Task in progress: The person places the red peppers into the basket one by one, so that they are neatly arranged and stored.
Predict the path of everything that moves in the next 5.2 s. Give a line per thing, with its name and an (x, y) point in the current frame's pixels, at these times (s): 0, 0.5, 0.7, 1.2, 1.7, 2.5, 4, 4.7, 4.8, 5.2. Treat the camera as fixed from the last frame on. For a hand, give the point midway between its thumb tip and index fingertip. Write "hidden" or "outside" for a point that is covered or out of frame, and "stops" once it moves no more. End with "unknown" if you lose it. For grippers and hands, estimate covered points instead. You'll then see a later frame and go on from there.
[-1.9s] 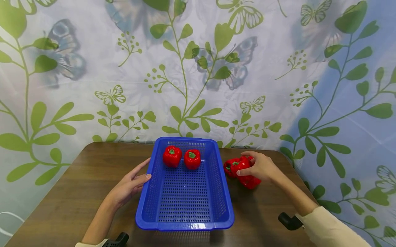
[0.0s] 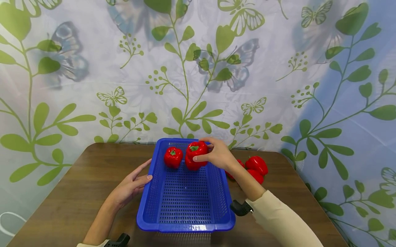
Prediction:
red bell pepper: (197, 152) (188, 155) (185, 158) (177, 165) (173, 170) (171, 171) stops
right hand: (199, 149) (189, 154) (187, 156) (180, 163) (175, 168) (173, 172) stops

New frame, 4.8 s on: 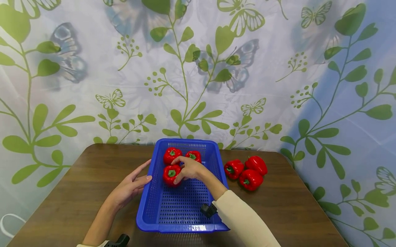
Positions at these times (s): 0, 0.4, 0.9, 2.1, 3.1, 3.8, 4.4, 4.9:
right hand: (175, 175) (176, 175) (177, 175) (185, 168) (213, 161) (235, 164) (249, 170) (253, 175)

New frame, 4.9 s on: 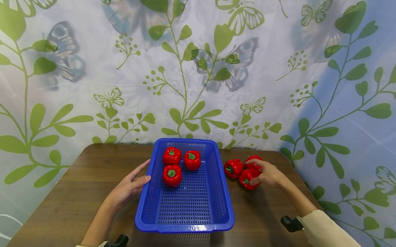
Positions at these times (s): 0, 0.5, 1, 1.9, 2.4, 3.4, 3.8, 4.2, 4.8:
red bell pepper: (249, 180) (249, 180) (249, 179) (249, 180) (249, 179) (250, 178) (251, 176) (249, 172) (242, 164)
right hand: (251, 175) (252, 178) (252, 180) (252, 180) (251, 180) (253, 179) (253, 177) (250, 173) (243, 163)

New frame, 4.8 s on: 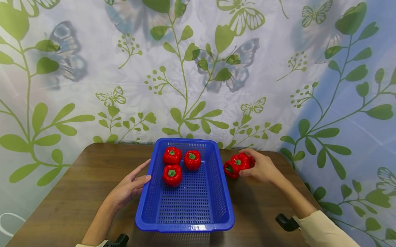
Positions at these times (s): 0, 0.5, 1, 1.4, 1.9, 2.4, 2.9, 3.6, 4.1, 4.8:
red bell pepper: (241, 163) (231, 157) (220, 155) (213, 158) (205, 163) (202, 167) (200, 168) (196, 169) (195, 172) (194, 173)
right hand: (243, 163) (234, 155) (222, 153) (216, 156) (208, 162) (204, 165) (203, 167) (199, 169) (197, 171) (197, 171)

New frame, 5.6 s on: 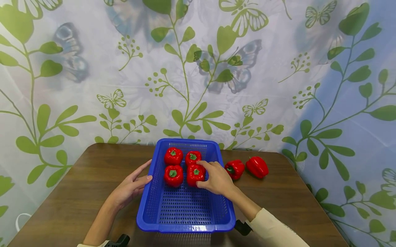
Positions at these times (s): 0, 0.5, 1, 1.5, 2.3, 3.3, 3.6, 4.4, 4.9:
right hand: (200, 173) (199, 172) (199, 172) (201, 168) (221, 156) (254, 149) (257, 150) (260, 156) (260, 158)

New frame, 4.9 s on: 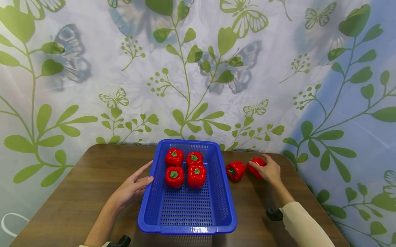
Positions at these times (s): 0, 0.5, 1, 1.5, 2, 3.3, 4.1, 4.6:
red bell pepper: (257, 168) (257, 167) (256, 166) (256, 162) (253, 158) (230, 151) (212, 157) (199, 162)
right hand: (260, 159) (259, 159) (259, 157) (259, 155) (256, 152) (233, 148) (214, 153) (201, 159)

